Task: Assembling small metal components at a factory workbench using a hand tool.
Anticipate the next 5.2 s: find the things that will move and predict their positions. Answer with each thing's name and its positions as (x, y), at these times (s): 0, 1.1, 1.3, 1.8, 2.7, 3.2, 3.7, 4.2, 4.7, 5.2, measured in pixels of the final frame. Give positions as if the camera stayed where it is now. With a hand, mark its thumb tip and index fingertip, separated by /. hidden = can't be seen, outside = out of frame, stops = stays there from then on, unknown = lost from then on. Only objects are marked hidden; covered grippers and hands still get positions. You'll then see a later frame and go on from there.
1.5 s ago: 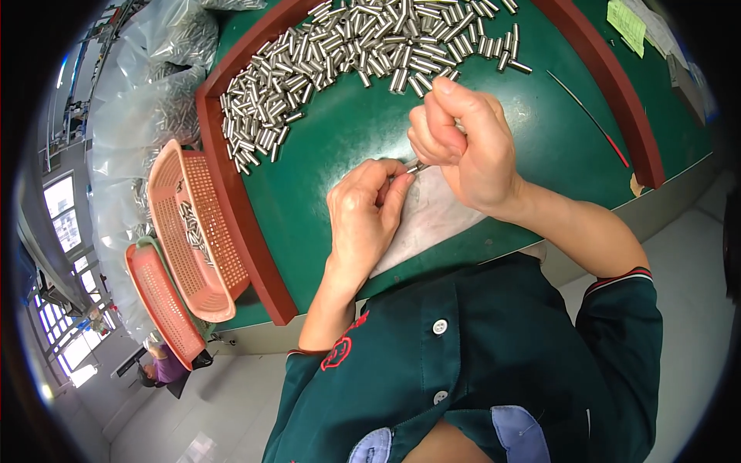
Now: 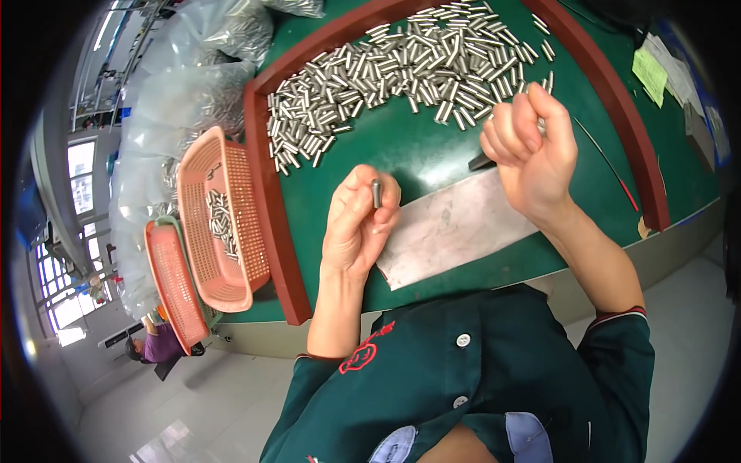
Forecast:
dark metal scraper tool: (480, 162) (471, 179) (474, 181) (461, 193) (455, 193) (451, 194) hidden hidden hidden (460, 197)
left hand: (363, 185)/(375, 180) (460, 225)/(429, 219) (452, 211)/(430, 209) (441, 212)/(436, 212) (442, 212)/(438, 212) (442, 213)/(437, 213) (443, 213)/(438, 214) (433, 212)/(429, 208) (310, 152)/(315, 161) (415, 200)/(413, 194)
right hand: (532, 89)/(538, 144) (506, 99)/(519, 160) (507, 103)/(519, 162) (482, 118)/(504, 176) (484, 118)/(502, 179) (482, 121)/(500, 184) (467, 152)/(483, 209) (466, 158)/(482, 209) (471, 140)/(493, 194) (475, 126)/(494, 182)

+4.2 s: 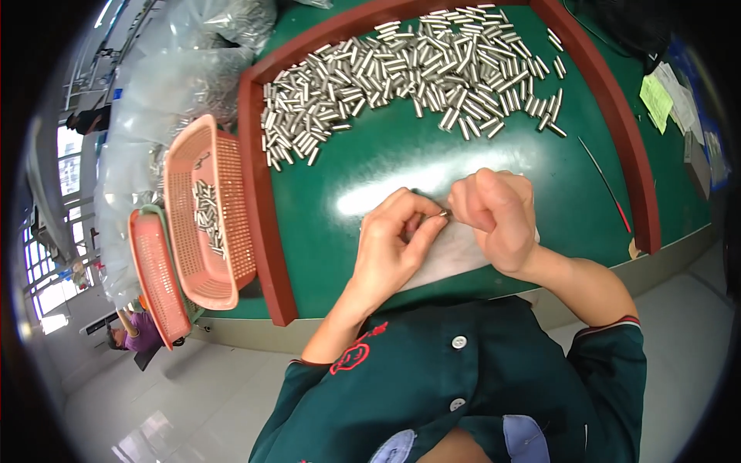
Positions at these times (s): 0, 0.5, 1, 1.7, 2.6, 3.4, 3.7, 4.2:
left hand: (430, 222)/(426, 219) (304, 150)/(309, 160) (413, 209)/(412, 204) (444, 233)/(429, 221) unknown
right hand: (476, 176)/(485, 227) (482, 157)/(496, 212) (487, 142)/(500, 201) (512, 137)/(519, 194) unknown

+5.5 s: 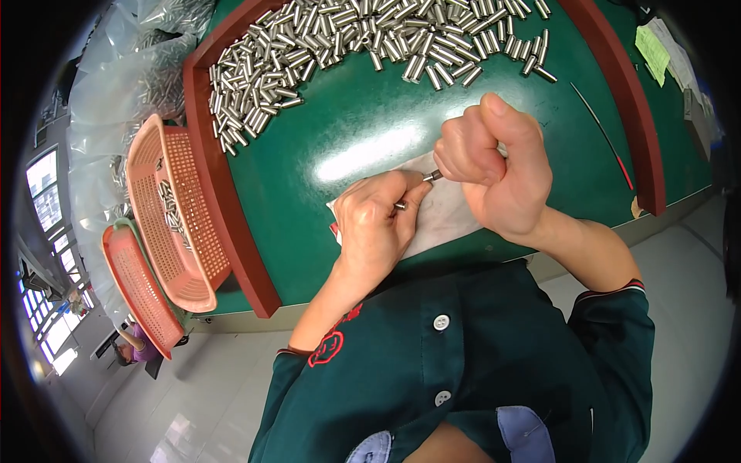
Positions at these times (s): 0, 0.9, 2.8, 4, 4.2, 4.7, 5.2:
dark metal scraper tool: (437, 175) (464, 161) (465, 177) (473, 149) (473, 147) (453, 174) (447, 171)
small steel cylinder: (426, 179) (386, 187) hidden hidden hidden hidden hidden
left hand: (420, 187)/(411, 188) (382, 193)/(387, 184) (309, 107)/(299, 107) (416, 182)/(419, 173) (427, 191)/(425, 175) stops
right hand: (492, 93)/(499, 171) (540, 81)/(540, 157) (518, 76)/(530, 145) (538, 48)/(547, 119) (537, 49)/(545, 121) (489, 81)/(506, 154) (480, 84)/(504, 156)

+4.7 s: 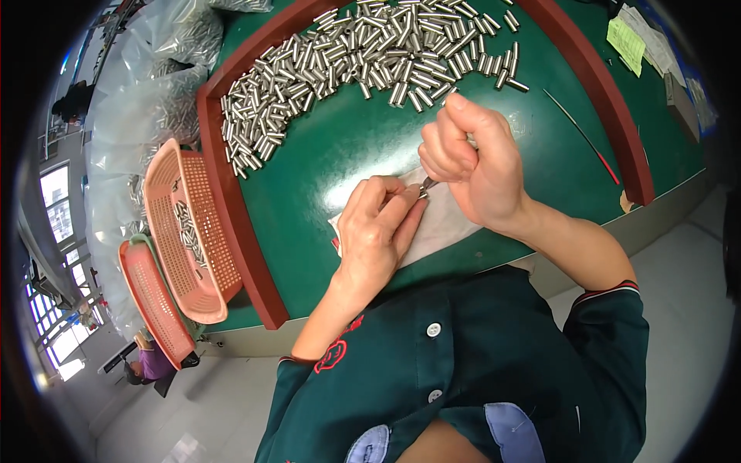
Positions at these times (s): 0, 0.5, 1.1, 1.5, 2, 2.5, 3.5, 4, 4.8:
dark metal scraper tool: (428, 183) (422, 180) (428, 184) (432, 186) (436, 189) (434, 189) (441, 187) (444, 186) (448, 181)
right hand: (453, 98)/(476, 161) (444, 101)/(474, 162) (435, 120)/(464, 183) (423, 141)/(444, 189) (452, 107)/(475, 170) (450, 118)/(475, 174) (429, 147)/(442, 206) (450, 113)/(471, 172) (450, 107)/(471, 165)

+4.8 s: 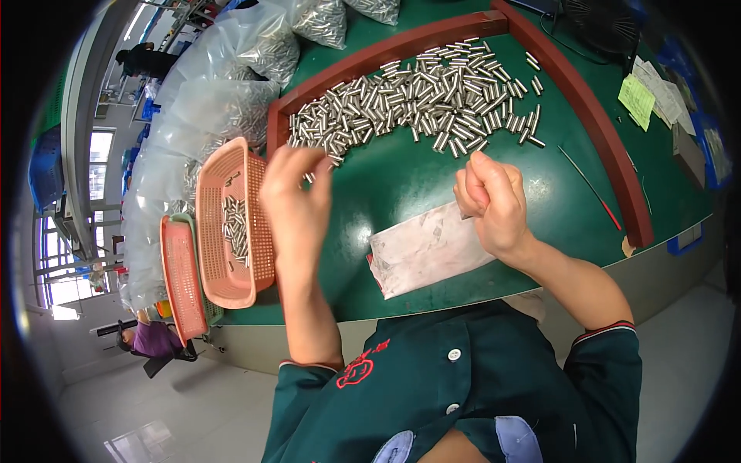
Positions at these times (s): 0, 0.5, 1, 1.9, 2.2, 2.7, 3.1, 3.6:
dark metal scraper tool: (465, 214) (461, 213) (450, 209) (442, 211) hidden hidden hidden (468, 199)
small steel cylinder: hidden hidden (436, 225) (441, 225) (442, 225) (441, 227) (442, 221) (387, 193)
left hand: (319, 163)/(316, 159) (405, 146)/(399, 141) (429, 232)/(428, 225) (433, 233)/(431, 225) (434, 233)/(432, 225) (435, 234)/(432, 228) (433, 228)/(433, 224) (380, 164)/(391, 181)

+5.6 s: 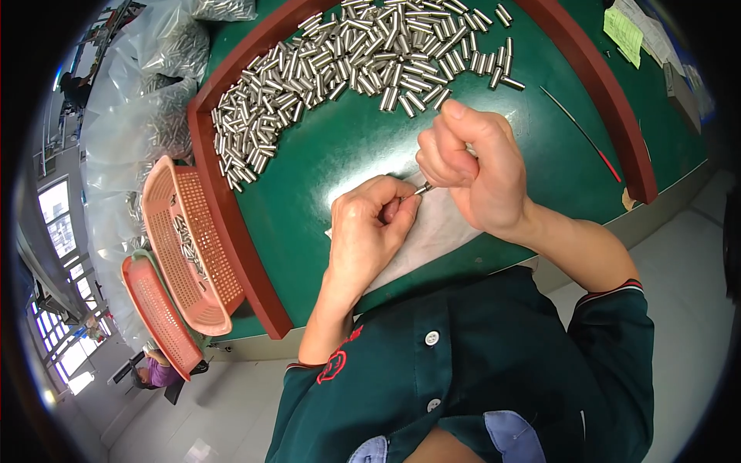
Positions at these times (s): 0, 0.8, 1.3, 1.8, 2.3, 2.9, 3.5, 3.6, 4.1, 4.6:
dark metal scraper tool: (426, 186) (440, 172) (448, 164) (468, 148) (450, 177) (429, 189) (425, 187) (424, 186) (439, 172) (455, 156)
small steel cylinder: (417, 192) (383, 185) (353, 180) hidden hidden hidden hidden hidden hidden hidden
left hand: (408, 202)/(404, 200) (409, 196)/(405, 198) (336, 167)/(348, 165) (400, 122)/(403, 110) (414, 202)/(407, 194) (415, 201)/(411, 194) (417, 200)/(413, 194) (417, 200)/(413, 193) (418, 199)/(416, 196) (413, 202)/(408, 201)
right hand: (448, 102)/(476, 171) (417, 161)/(420, 209) (502, 71)/(509, 141) (524, 57)/(529, 123) (482, 84)/(497, 150) (447, 101)/(480, 167) (446, 108)/(480, 170) (446, 112)/(476, 172) (438, 134)/(467, 199) (502, 82)/(510, 147)

